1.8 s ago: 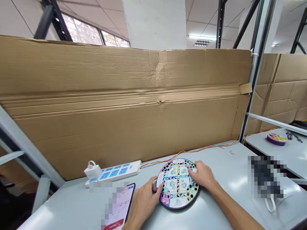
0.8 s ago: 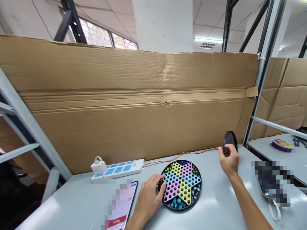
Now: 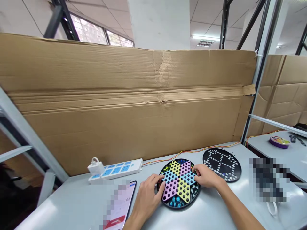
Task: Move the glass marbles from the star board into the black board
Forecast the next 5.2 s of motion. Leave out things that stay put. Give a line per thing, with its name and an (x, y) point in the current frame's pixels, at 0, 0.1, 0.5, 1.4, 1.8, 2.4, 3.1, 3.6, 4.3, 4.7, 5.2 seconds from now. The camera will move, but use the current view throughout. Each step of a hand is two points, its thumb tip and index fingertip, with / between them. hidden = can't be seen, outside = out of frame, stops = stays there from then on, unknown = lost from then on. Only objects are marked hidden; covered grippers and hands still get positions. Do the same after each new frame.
left hand: (164, 181)/(165, 180) (164, 181)/(165, 180) (164, 181)/(165, 179) (165, 182)/(166, 181) (165, 183)/(165, 182) (166, 183)/(166, 184) (166, 184)/(166, 186) (166, 183)/(166, 187) stops
right hand: (197, 177)/(192, 175) (197, 175)/(193, 173) (196, 174)/(193, 173) (196, 192)/(192, 192) (198, 192)/(196, 198) (197, 194)/(192, 195) (199, 195)/(195, 188) unknown

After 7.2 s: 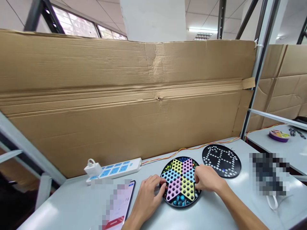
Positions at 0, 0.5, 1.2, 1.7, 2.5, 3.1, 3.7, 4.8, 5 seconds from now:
right hand: (202, 186)/(200, 189) (215, 159)/(213, 159) (198, 196)/(197, 195) (202, 190)/(201, 193) (211, 156)/(211, 156) (180, 201)/(178, 201) (187, 199)/(180, 201) (185, 204)/(183, 205) (180, 179)/(183, 180)

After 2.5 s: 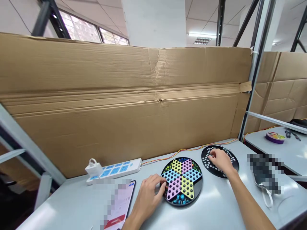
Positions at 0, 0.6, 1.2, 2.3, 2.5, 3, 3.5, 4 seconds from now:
right hand: (210, 157)/(210, 156) (179, 200)/(177, 200) (186, 199)/(179, 201) (184, 203)/(182, 204) (180, 178)/(183, 180) (178, 196)/(183, 195) (182, 204)/(179, 204) (184, 203)/(180, 204)

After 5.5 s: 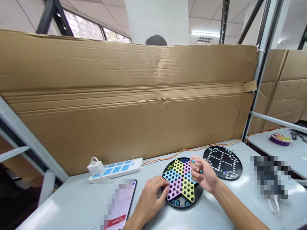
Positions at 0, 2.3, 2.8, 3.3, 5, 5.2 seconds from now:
right hand: (192, 162)/(192, 163) (176, 179)/(181, 192) (174, 180)/(177, 192) (174, 183)/(178, 195) unknown

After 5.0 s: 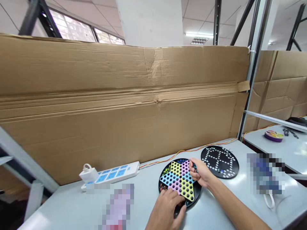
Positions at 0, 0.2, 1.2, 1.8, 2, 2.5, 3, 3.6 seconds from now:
handful of blue glass marbles: hidden hidden hidden (177, 190) (177, 190) (198, 165) (208, 152) (207, 157)
left hand: (181, 206)/(185, 204) (184, 206)/(186, 205) (181, 207)/(184, 206) (177, 193)/(178, 193) (176, 190)/(176, 194) (161, 183)/(165, 181) (164, 191)/(165, 189) (160, 195)/(163, 192)

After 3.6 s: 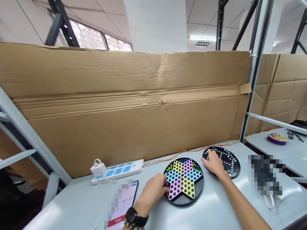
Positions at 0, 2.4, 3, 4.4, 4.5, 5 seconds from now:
handful of red glass marbles: (167, 188) (193, 166) (198, 166) (200, 160) (200, 160) hidden
left hand: (163, 191)/(166, 188) (184, 168)/(186, 164) (163, 189)/(168, 188) (184, 163)/(187, 162) (174, 161)/(178, 160) (167, 168)/(171, 169)
right hand: (204, 157)/(206, 155) (190, 156)/(190, 165) (195, 155)/(191, 161) unknown

